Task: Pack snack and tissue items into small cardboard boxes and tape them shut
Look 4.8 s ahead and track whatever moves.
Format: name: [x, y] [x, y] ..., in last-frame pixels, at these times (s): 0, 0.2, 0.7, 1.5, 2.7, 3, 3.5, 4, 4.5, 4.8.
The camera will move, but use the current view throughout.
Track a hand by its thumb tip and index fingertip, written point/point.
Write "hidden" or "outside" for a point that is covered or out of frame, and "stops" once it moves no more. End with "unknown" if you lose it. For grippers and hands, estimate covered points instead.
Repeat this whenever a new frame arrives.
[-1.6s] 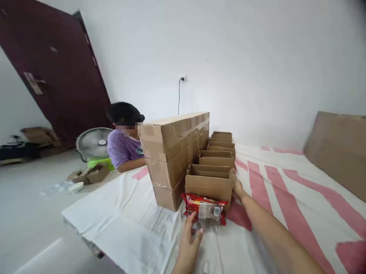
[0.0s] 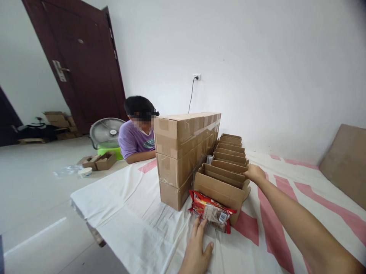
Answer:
small open cardboard box: [221, 190] [221, 190] [221, 190] [221, 190] [221, 190] [221, 190] [220, 188] [219, 187] [217, 186] [221, 181]
left hand: [207, 246]/[205, 220] [208, 246]/[205, 221] [208, 249]/[206, 222] [210, 253]/[208, 223] [210, 258]/[209, 227] [211, 257]/[209, 226] stops
right hand: [241, 174]/[244, 173] [242, 173]/[244, 169] [232, 170]/[220, 168] [233, 166]/[220, 162] [226, 170]/[220, 164] [226, 170]/[222, 163] [243, 183]/[244, 182] unknown

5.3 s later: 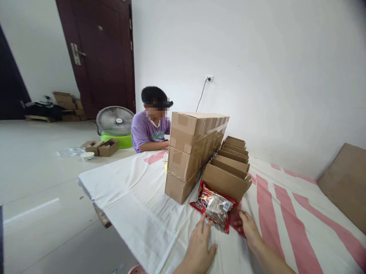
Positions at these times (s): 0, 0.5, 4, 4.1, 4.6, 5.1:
small taped cardboard box: hidden hidden [163, 197] [163, 197] [157, 199] [163, 211]
left hand: [212, 250]/[212, 223] [211, 248]/[211, 222] [208, 249]/[213, 237] [209, 252]/[216, 243] [157, 169]/[153, 168] [165, 187]/[159, 182]
right hand: [237, 209]/[234, 211] [219, 212]/[220, 212] [246, 189]/[245, 191] [253, 207]/[250, 208] outside unknown

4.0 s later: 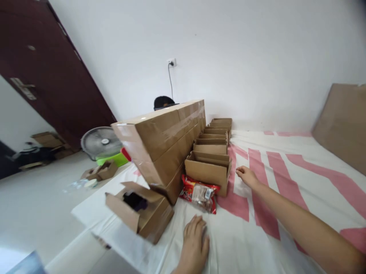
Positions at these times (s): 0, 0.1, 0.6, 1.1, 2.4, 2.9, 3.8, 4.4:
small taped cardboard box: [143, 212] [143, 212] [148, 209] [157, 218] outside outside outside [258, 271]
left hand: [203, 239]/[207, 227] [199, 246]/[206, 235] [131, 185]/[128, 185] [144, 201]/[140, 196] [242, 245]/[232, 220] stops
right hand: [234, 170]/[235, 171] [240, 187]/[239, 188] outside unknown

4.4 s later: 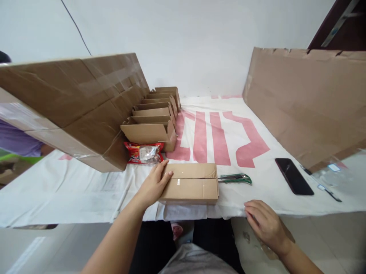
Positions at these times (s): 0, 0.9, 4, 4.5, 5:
right hand: [248, 212]/[242, 212] [240, 210]/[232, 204] unknown

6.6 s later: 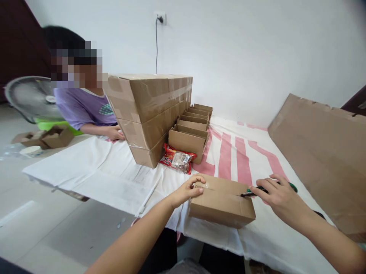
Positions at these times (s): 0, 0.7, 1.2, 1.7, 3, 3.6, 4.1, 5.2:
small taped cardboard box: [221, 200] [224, 202] [227, 204] [229, 205] [222, 215] [226, 225] [223, 204] [216, 212]
green utility knife: [269, 190] [261, 222] [250, 216] stops
purple tissue pack: hidden hidden [243, 204] [243, 204] [243, 204] [239, 218] [227, 215] [229, 211]
left hand: [204, 191]/[203, 184] [202, 195]/[201, 181] [199, 202]/[204, 202] [205, 229]/[213, 224] [190, 238]/[209, 221] [215, 225]/[224, 213] [225, 210]/[232, 214] [198, 199]/[237, 187]
right hand: [269, 189]/[252, 190] [260, 212]/[256, 205] [268, 209]/[254, 210] [258, 246]/[240, 218] [240, 231]/[232, 197] [235, 250]/[229, 203] [238, 213]/[232, 194] [240, 187]/[219, 175]

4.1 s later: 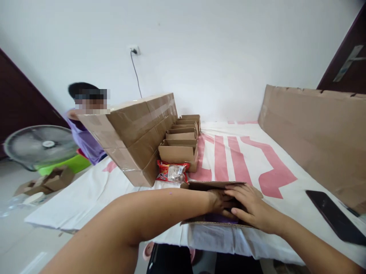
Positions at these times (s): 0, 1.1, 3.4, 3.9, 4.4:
small taped cardboard box: [216, 206] [202, 215] hidden [183, 194] [176, 188]
purple tissue pack: [220, 216] [187, 211] [257, 189] [227, 200] [191, 215]
left hand: [225, 211]/[232, 214] [185, 207]/[218, 186] unknown
right hand: [230, 211]/[224, 194] [218, 185]/[205, 179] [264, 189]/[257, 189] unknown

